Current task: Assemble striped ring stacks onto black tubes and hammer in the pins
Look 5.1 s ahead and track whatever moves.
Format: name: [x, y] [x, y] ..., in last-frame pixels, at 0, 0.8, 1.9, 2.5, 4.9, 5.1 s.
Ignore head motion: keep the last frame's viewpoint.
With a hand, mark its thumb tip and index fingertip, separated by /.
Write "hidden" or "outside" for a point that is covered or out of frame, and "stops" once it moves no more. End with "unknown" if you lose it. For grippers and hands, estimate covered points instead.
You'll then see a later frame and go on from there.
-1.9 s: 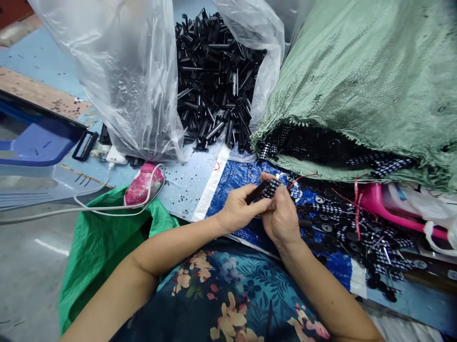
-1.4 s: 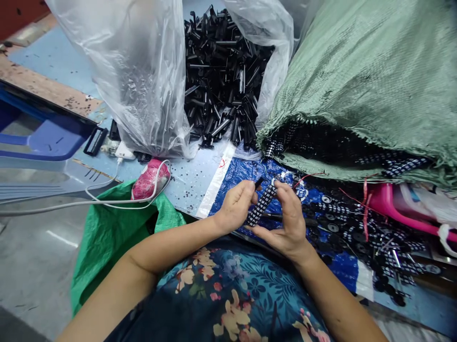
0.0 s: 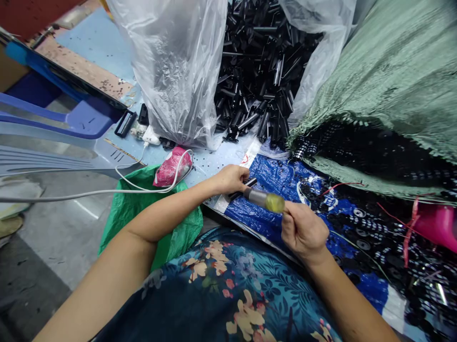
black plastic tube: hidden hidden [267, 173] [280, 182] [228, 230] [235, 197]
striped ring stack: hidden hidden [368, 167] [325, 197] hidden hidden
left hand: [252, 194]/[242, 186] [236, 154]/[237, 152] [268, 178]/[266, 171] [291, 183]/[286, 190] [235, 237]/[223, 226] [254, 206]/[245, 202]
right hand: [278, 210]/[272, 200] [298, 190]/[297, 185] [397, 164]/[372, 166] [349, 183]/[315, 180] unknown

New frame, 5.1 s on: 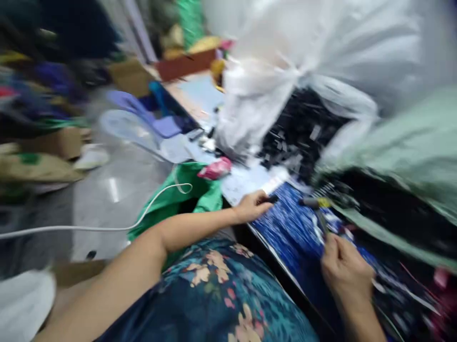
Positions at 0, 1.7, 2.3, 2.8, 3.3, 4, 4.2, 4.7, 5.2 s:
small hammer with yellow tip: hidden [302, 241] [319, 248] [339, 256] [315, 259] [306, 231] stops
striped ring stack: hidden hidden hidden hidden hidden [341, 195] [335, 192] [337, 224] [326, 232]
left hand: [281, 212]/[273, 209] [204, 218]/[197, 211] [280, 214]/[278, 211] [311, 233]/[305, 232] [299, 238]/[290, 235] [282, 167]/[279, 170] [283, 159]/[277, 160] [277, 164]/[278, 164] [277, 168]/[271, 167]

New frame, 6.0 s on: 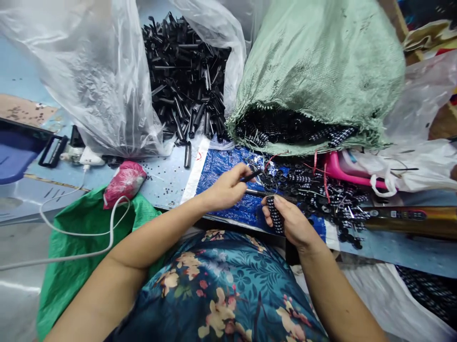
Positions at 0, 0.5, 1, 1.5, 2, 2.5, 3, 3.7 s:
small hammer with yellow tip: [258, 194] [258, 194] [258, 194] [258, 194] [258, 194] [240, 200] [227, 183] [226, 197]
black plastic tube: [248, 177] [192, 142] [242, 187] [228, 181] [214, 183] [204, 184] [204, 182] [180, 180]
striped ring stack: [275, 214] [277, 202] [253, 182] [234, 200] [227, 198] hidden hidden hidden
left hand: [246, 188]/[253, 182] [195, 143]/[195, 145] [257, 195]/[250, 191] [227, 177]/[231, 193] [228, 191]/[229, 189] [210, 190]/[204, 187] [213, 188]/[206, 186] [189, 185]/[180, 182]
right hand: [273, 197]/[263, 204] [281, 183]/[267, 189] [264, 176]/[245, 173] [226, 217]/[243, 184] [224, 221]/[245, 181] [247, 204]/[249, 195] [234, 191]/[233, 192] [234, 206]/[228, 201]

